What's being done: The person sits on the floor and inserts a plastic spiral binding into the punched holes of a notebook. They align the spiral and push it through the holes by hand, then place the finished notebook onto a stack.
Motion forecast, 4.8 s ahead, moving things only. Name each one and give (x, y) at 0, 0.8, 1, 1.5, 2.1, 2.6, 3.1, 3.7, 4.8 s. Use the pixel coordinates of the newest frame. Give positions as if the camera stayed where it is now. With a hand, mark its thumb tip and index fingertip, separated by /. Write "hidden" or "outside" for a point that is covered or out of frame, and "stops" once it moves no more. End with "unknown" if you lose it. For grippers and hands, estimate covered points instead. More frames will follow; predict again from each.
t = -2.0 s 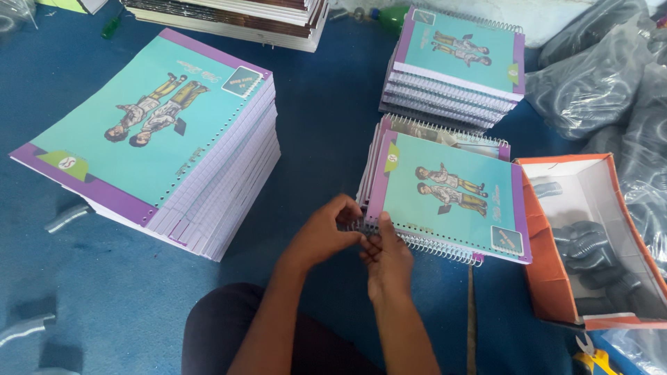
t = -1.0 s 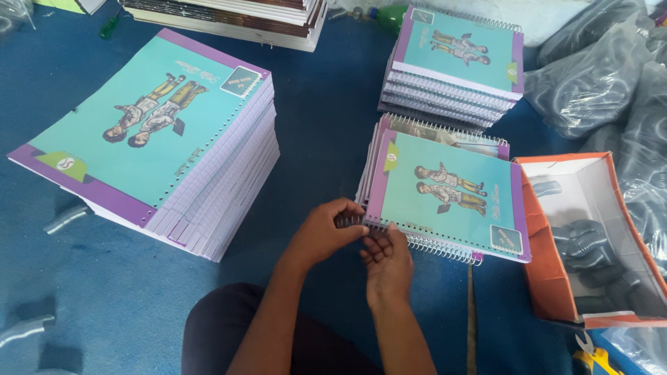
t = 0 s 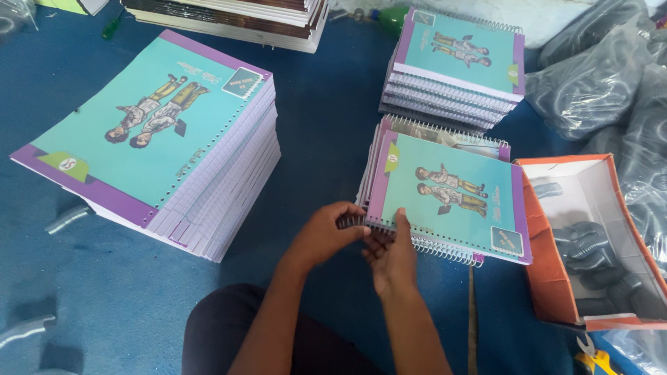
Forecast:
right hand: (401, 213)/(379, 223) (398, 226)/(383, 225) (397, 223)/(381, 225) (384, 227)/(391, 220) (385, 221)/(383, 214) (390, 215)/(379, 225) (403, 228)/(389, 225) (406, 220)/(395, 217) (387, 222)/(383, 226)

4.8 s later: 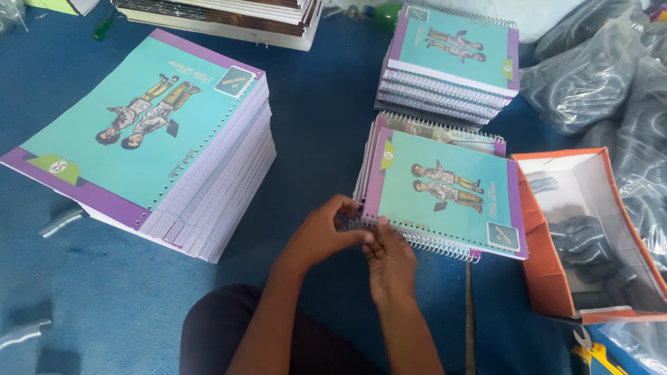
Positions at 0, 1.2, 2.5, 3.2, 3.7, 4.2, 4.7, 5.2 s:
left hand: (367, 237)/(356, 211) (362, 221)/(360, 216) (360, 215)/(357, 220) (371, 233)/(367, 269) (370, 223)/(364, 215) (364, 220)/(366, 219) (370, 219)/(357, 216) (364, 224)/(368, 217)
right hand: (384, 220)/(380, 224) (400, 219)/(381, 223) (398, 217)/(393, 212) (396, 209)/(384, 228) (400, 214)/(388, 222) (390, 226)/(397, 219) (405, 223)/(396, 224) (413, 228)/(400, 228)

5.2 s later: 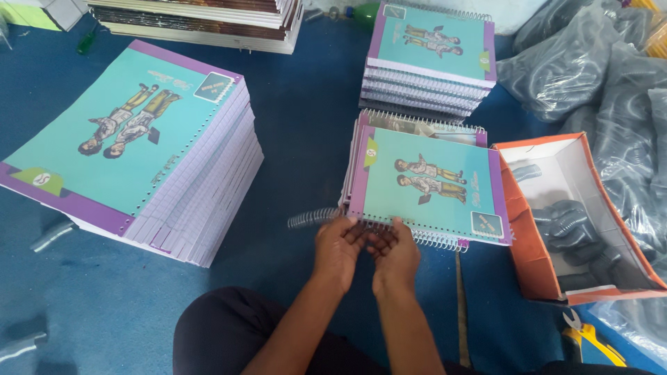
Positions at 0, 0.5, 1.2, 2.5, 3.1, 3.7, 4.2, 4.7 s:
left hand: (349, 218)/(354, 211) (358, 213)/(355, 218) (358, 222)/(353, 205) (355, 209)/(352, 216) (343, 211)/(342, 215) (350, 211)/(340, 217) (348, 221)/(334, 204) (342, 204)/(342, 209)
right hand: (398, 219)/(386, 221) (393, 213)/(386, 216) (389, 209)/(383, 219) (405, 226)/(400, 227) (396, 220)/(390, 222) (388, 222)/(386, 213) (386, 212)/(379, 221) (375, 228)/(384, 213)

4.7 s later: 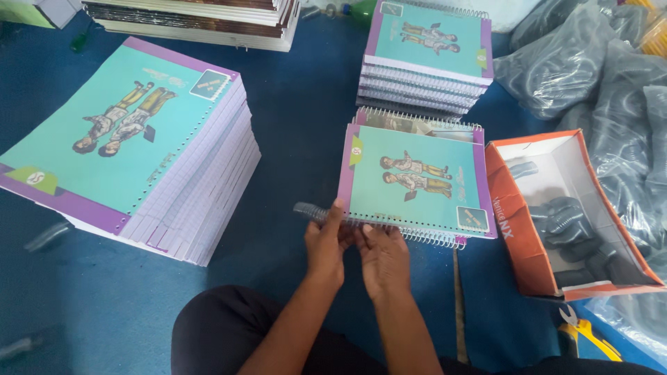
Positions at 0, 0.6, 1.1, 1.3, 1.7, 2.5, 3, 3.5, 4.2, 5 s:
left hand: (337, 204)/(337, 209) (345, 215)/(328, 216) (343, 209)/(335, 212) (341, 214)/(337, 212) (342, 222)/(334, 210) (335, 214)/(332, 203) (345, 208)/(338, 215) (349, 224)/(340, 207) (350, 215)/(344, 214) (334, 215)/(326, 206)
right hand: (370, 227)/(379, 213) (382, 216)/(376, 221) (398, 229)/(392, 229) (397, 222)/(392, 232) (399, 218)/(383, 231) (378, 215)/(376, 222) (371, 223)/(379, 212) (375, 211)/(374, 220) (403, 227)/(397, 229) (404, 218)/(389, 225)

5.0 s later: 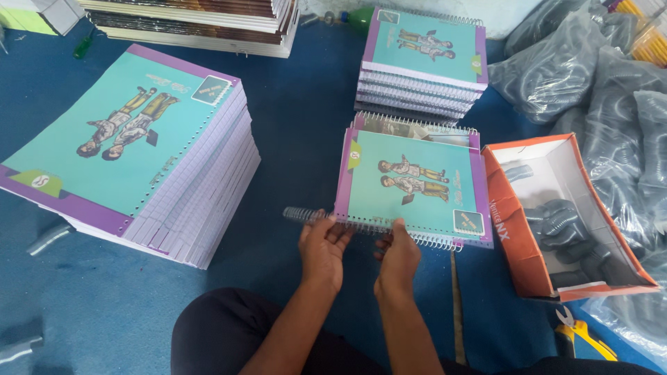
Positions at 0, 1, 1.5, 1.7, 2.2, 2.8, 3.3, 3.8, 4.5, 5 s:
left hand: (332, 217)/(324, 208) (331, 223)/(323, 208) (334, 204)/(334, 217) (332, 211)/(338, 214) (346, 213)/(337, 218) (348, 217)/(340, 218) (333, 211)/(335, 214) (335, 218)/(331, 210) (331, 216)/(323, 208) (344, 215)/(327, 216)
right hand: (401, 220)/(386, 227) (383, 219)/(377, 229) (371, 229)/(381, 219) (374, 223)/(376, 224) (374, 226)/(383, 213) (382, 217)/(382, 221) (403, 224)/(398, 228) (405, 215)/(392, 231) (385, 223)/(386, 225) (384, 224)/(382, 218)

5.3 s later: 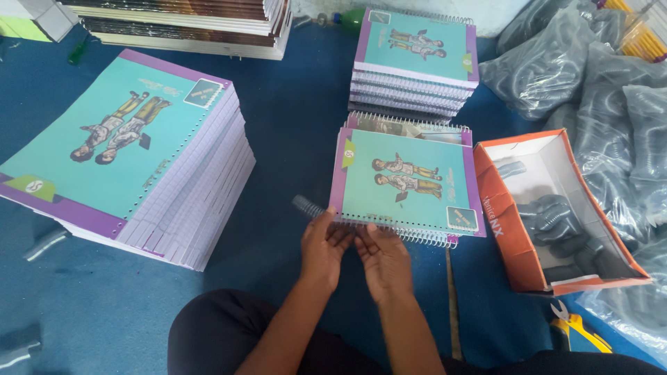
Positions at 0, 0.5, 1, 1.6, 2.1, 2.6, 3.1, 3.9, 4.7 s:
right hand: (372, 227)/(377, 222) (378, 211)/(370, 222) (370, 221)/(371, 221) (400, 235)/(398, 232) (401, 225)/(399, 226) (404, 218)/(390, 226) (385, 217)/(384, 222) stops

